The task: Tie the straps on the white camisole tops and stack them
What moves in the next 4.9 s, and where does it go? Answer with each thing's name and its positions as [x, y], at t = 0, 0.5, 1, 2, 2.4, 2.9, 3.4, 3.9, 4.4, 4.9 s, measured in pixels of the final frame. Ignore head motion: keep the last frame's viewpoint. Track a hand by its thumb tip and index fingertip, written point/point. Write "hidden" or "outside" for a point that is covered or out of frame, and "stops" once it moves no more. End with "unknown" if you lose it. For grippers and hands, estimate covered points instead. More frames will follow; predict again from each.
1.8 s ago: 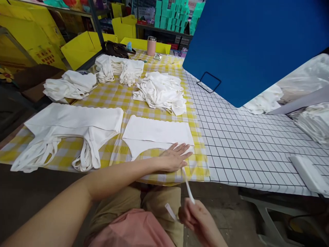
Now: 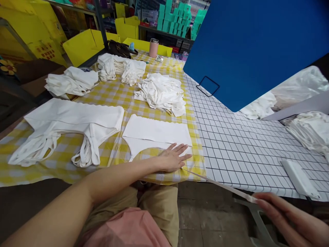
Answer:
left hand: [185, 163]/[191, 156] [225, 171]/[225, 160] [223, 162]/[217, 172] [171, 140]/[171, 141] [172, 140]/[172, 140] [172, 139]/[172, 141] [172, 139]/[171, 141] [166, 144]/[171, 145] [160, 144]/[168, 136] [136, 155]/[144, 147]

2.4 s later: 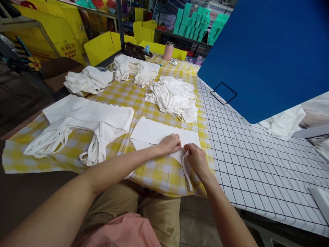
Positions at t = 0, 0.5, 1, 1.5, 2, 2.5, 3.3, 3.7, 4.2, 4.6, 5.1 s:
white camisole top: [163, 139] [164, 139] [164, 139] [165, 140] [166, 142] [164, 144] [155, 143] [155, 142] [154, 140] [157, 142] [162, 141]
left hand: [180, 147]/[180, 148] [180, 146]/[180, 148] [180, 147]/[179, 148] [173, 152]/[179, 153] [168, 150]/[176, 143] [142, 159]/[150, 152] [142, 164]/[148, 155] [142, 163]/[150, 155] [148, 148]/[153, 148] [147, 152]/[148, 156] [146, 145]/[149, 145]
right hand: [191, 151]/[183, 151] [188, 148]/[183, 150] [185, 149]/[179, 149] [201, 173]/[195, 166] [190, 207]/[192, 201] [116, 190]/[114, 191] [165, 164]/[169, 151] [179, 132]/[179, 139] [156, 145]/[156, 157] [145, 156]/[150, 160] [153, 148]/[152, 151]

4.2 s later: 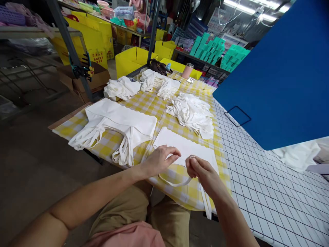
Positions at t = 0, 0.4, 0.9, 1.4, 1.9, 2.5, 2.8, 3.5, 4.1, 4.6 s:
left hand: [177, 158]/[180, 158] [177, 162]/[177, 165] [169, 154]/[171, 155] [171, 150]/[172, 151] [171, 149]/[170, 150] [171, 148]/[171, 150] [170, 149]/[172, 151] [169, 158]/[172, 153] [167, 159]/[172, 152] [198, 185]/[204, 179]
right hand: [192, 156]/[188, 168] [175, 164]/[176, 169] [178, 158]/[176, 161] [177, 150]/[175, 152] [175, 145]/[172, 149] [178, 148]/[176, 152] [180, 153]/[178, 154] [156, 200]/[159, 186] [167, 210]/[164, 200] [207, 216]/[203, 218]

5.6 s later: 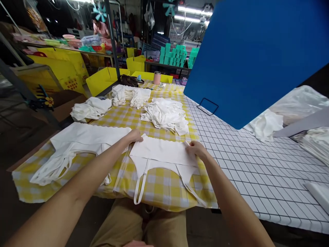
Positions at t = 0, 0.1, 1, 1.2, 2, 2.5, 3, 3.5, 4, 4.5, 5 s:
white camisole top: [163, 154] [164, 153] [174, 127] [165, 154] [165, 175] [175, 155] [168, 117] [150, 107] [78, 119] [95, 146] [102, 144]
left hand: [142, 141]/[140, 139] [142, 139]/[140, 137] [139, 115]/[138, 114] [128, 153]/[130, 155] [124, 180]/[129, 182] [119, 126]/[120, 128] [116, 90]/[113, 94] [93, 79]/[91, 83] outside [59, 122]/[60, 125] [73, 123]/[75, 126]
right hand: [187, 150]/[191, 148] [188, 148]/[192, 147] [216, 136]/[216, 136] [207, 172]/[205, 172] [207, 197]/[200, 194] [240, 147]/[238, 148] [227, 97]/[226, 104] [202, 80]/[204, 90] [126, 84]/[143, 100] [121, 131]/[126, 137] [127, 130]/[129, 135]

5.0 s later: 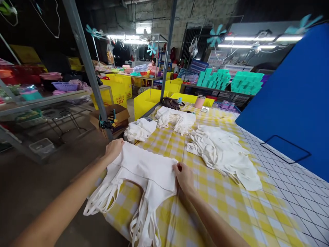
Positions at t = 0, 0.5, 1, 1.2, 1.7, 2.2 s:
white camisole top: [144, 171] [143, 169] [137, 167] stops
white camisole top: hidden [222, 148] [230, 153] [231, 204] [213, 246] outside
left hand: [124, 142]/[124, 145] [127, 144]/[126, 138] [191, 199]/[192, 187] [219, 221]/[217, 222] [185, 218]/[182, 227] outside
right hand: [175, 164]/[176, 170] [203, 156]/[204, 152] [229, 169]/[237, 180] outside [238, 237]/[232, 227] [267, 244]/[258, 240]

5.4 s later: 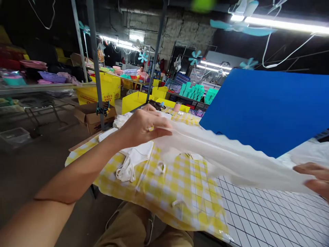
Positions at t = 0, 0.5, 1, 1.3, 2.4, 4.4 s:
white camisole top: [221, 156] [228, 179] [184, 185] [179, 178] [177, 171] [177, 171]
left hand: [176, 139]/[168, 140] [175, 134]/[168, 129] [159, 156]/[158, 157] [160, 152]/[160, 153] [161, 177]/[163, 172] [203, 214]/[206, 199]

